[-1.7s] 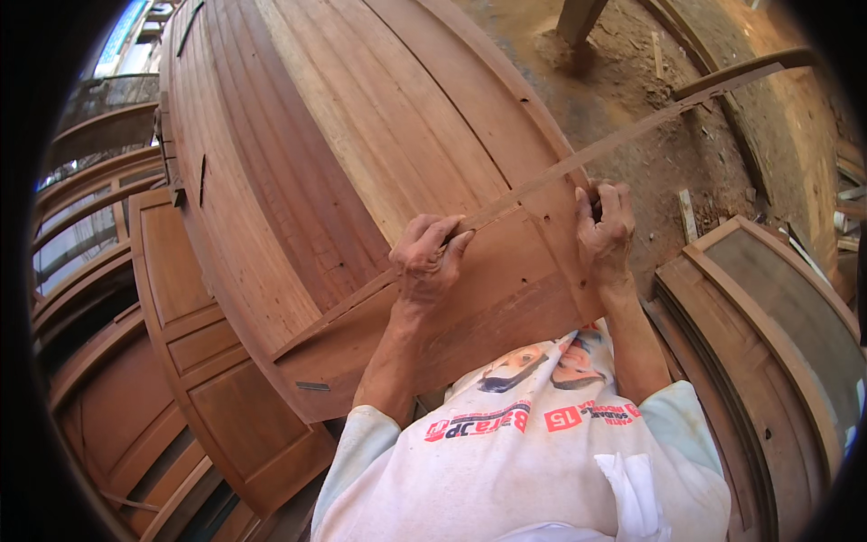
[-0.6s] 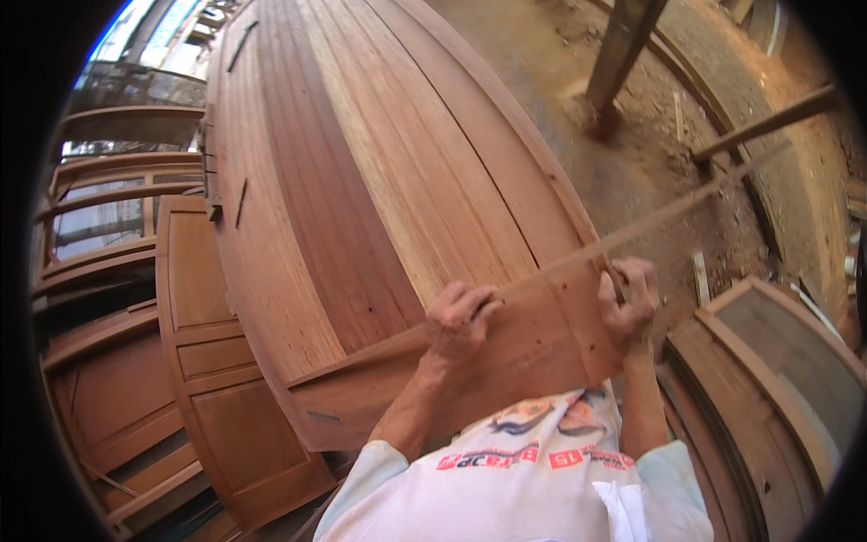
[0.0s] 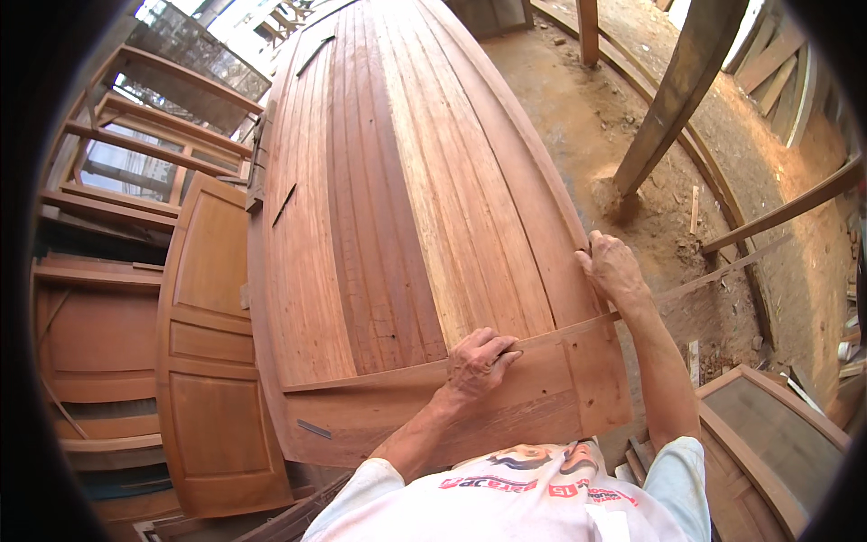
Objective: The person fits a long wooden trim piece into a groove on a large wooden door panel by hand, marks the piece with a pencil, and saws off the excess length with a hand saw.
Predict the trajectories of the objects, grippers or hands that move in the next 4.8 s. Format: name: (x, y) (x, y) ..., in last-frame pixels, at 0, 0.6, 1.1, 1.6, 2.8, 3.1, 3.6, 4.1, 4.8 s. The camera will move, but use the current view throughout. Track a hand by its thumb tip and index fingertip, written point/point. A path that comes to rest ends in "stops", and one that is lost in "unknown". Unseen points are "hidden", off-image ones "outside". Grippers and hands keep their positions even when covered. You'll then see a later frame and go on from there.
long wooden trim piece: (545, 339) (549, 335) (546, 337) (540, 336) (497, 333) (531, 324) (558, 334) (550, 329) (544, 333)
black pencil: (283, 205) (283, 205) (283, 205) (283, 205) (283, 205) (283, 205) (293, 194) (301, 244) (679, 260)
thin wooden molding strip: (522, 138) (525, 142) (551, 210) stops
left hand: (515, 353)/(511, 342) (513, 349)/(510, 339) (510, 352)/(507, 340) (514, 351)/(511, 338) (542, 333)/(535, 332) (559, 322)/(557, 324) (584, 314)/(581, 310) (580, 321)/(581, 316) (517, 348)/(509, 335)
right hand: (581, 255)/(595, 247) (551, 221)/(564, 214) (583, 310)/(594, 290) (619, 347)/(627, 333) (421, 297)/(420, 277) (345, 256)/(346, 242) (310, 182)/(290, 183) (332, 227)/(318, 223) (668, 240)/(671, 233)

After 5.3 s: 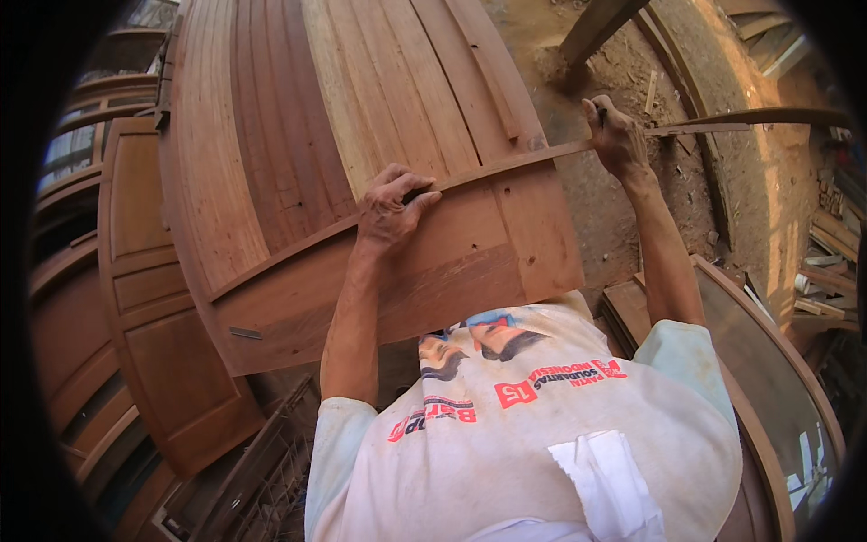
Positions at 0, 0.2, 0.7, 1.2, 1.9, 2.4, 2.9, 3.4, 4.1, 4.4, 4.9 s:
long wooden trim piece: (474, 175) (471, 173) (470, 175) (461, 187) (458, 194) (458, 196) (459, 195) (461, 196) (465, 189) (466, 181) (466, 175)
black pencil: (601, 115) (599, 114) (600, 113) (515, 115) (510, 121) (511, 125) (508, 123) (509, 124) (528, 221) (521, 218) (517, 221)
left hand: (437, 195)/(427, 183) (434, 195)/(425, 182) (432, 197)/(423, 183) (437, 205)/(428, 189) (439, 212)/(432, 194) (441, 214)/(433, 196) (438, 214)/(432, 194) (437, 216)/(431, 196) (434, 209)/(428, 191) (432, 199)/(426, 184) (434, 194)/(425, 181)
right hand: (586, 103)/(593, 107) (585, 100)/(592, 104) (588, 101)/(593, 101) (498, 135)/(498, 138) (502, 155)/(508, 160) (502, 159)/(509, 162) (499, 157)/(505, 161) (497, 156)/(505, 161) (517, 216)/(505, 197) (509, 211)/(503, 189) (504, 208)/(499, 186)

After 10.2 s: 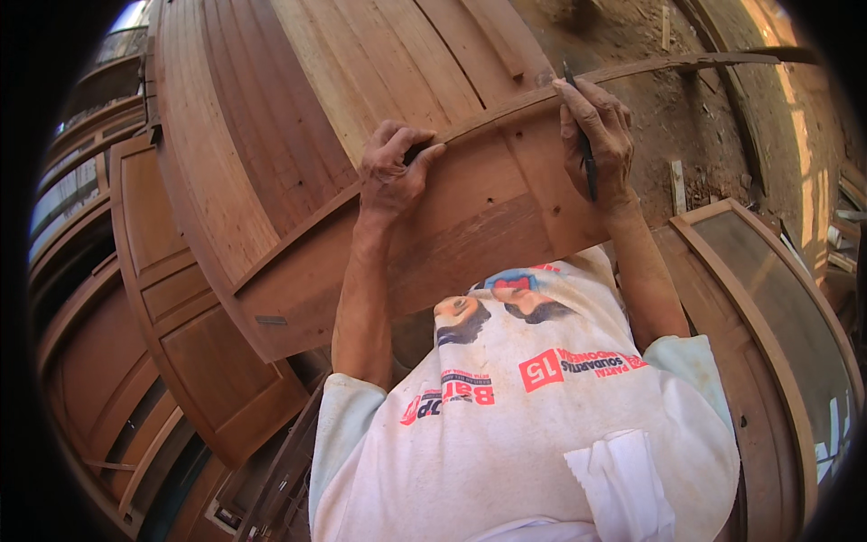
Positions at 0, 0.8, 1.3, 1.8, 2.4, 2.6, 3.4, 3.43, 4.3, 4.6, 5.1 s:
long wooden trim piece: (474, 123) (454, 239) (299, 373) (276, 406) (191, 383) (179, 371) (157, 300) (156, 295) (126, 185) (123, 175) (119, 164)
black pencil: (583, 135) (629, 187) (365, 250) (374, 231) (404, 190) (309, 224) (246, 212) (248, 211) (225, 244) stops
hand saw with wooden handle: hidden hidden hidden hidden (153, 69) (153, 69) (153, 69) (153, 69) (153, 69) (153, 69) (171, 33)
left hand: (440, 147)/(429, 135) (442, 258)/(424, 248) (313, 390)/(308, 385) (289, 417)/(291, 413) (202, 395)/(202, 389) (187, 380)/(187, 375) (161, 314)/(163, 310) (160, 308)/(162, 304) (128, 202)/(132, 198) (124, 190)/(127, 187) (119, 179)/(122, 176)
right hand: (565, 109)/(558, 80) (598, 154)/(591, 115) (393, 218)/(375, 208) (400, 201)/(388, 190) (418, 173)/(441, 145) (328, 209)/(340, 182) (262, 204)/(268, 187) (264, 204)/(270, 187) (156, 156)/(151, 142) (150, 91)/(143, 78) (170, 46)/(166, 38)

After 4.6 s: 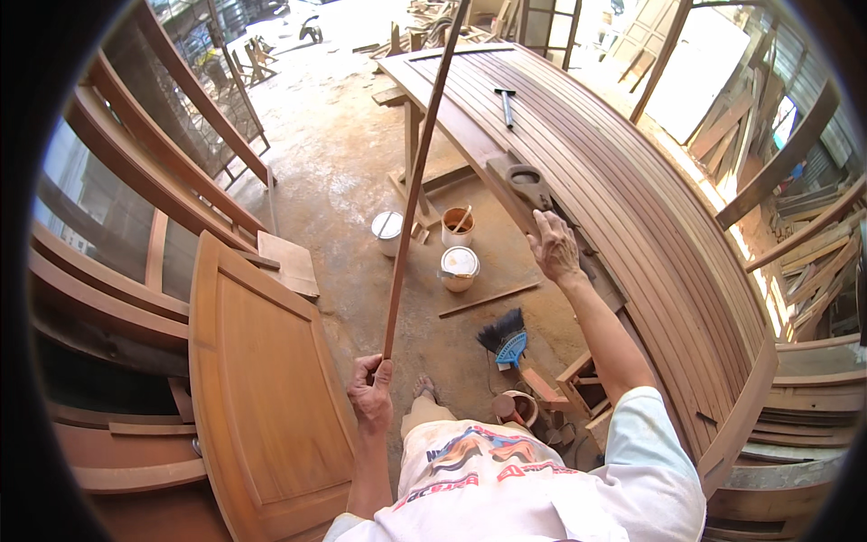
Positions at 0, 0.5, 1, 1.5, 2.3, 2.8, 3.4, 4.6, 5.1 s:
long wooden trim piece: (392, 329) (366, 298) (397, 291) (588, 390) (657, 505) (687, 511) (686, 500) (687, 493) (686, 493)
hand saw with wooden handle: (539, 199) (533, 185) (606, 241) outside outside outside outside outside (683, 533)
left hand: (391, 362)/(387, 360) (360, 328)/(362, 326) (390, 314)/(392, 313) (565, 403)/(562, 398) (650, 500)/(649, 493) (685, 508)/(683, 504) (680, 499)/(684, 495) (691, 507)/(688, 501) (690, 504)/(689, 498)
right hand: (533, 240)/(540, 212) (528, 200)/(525, 183) (613, 216)/(627, 201) outside outside outside outside outside outside

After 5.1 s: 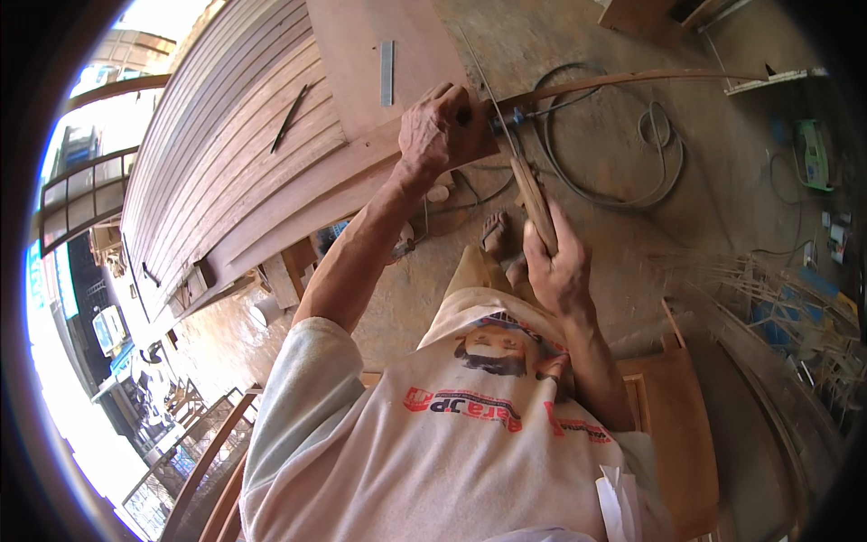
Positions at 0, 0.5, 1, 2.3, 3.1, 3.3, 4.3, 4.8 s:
hand saw with wooden handle: (515, 156) (504, 134) (500, 127) (501, 117) (535, 197) (500, 120) (505, 140) (507, 147)
left hand: (480, 105)/(463, 109) (479, 105)/(458, 110) (468, 94)/(451, 105) (471, 91)/(458, 100) (467, 98)/(453, 105) (469, 86)/(451, 100) (459, 85)/(444, 100) (462, 87)/(447, 101)
right hand: (532, 231)/(541, 192) (525, 208)/(533, 173) (524, 215)/(535, 179) (521, 191)/(533, 159) (547, 263)/(558, 229) (519, 192)/(532, 163) (520, 203)/(533, 174) (526, 215)/(536, 187)

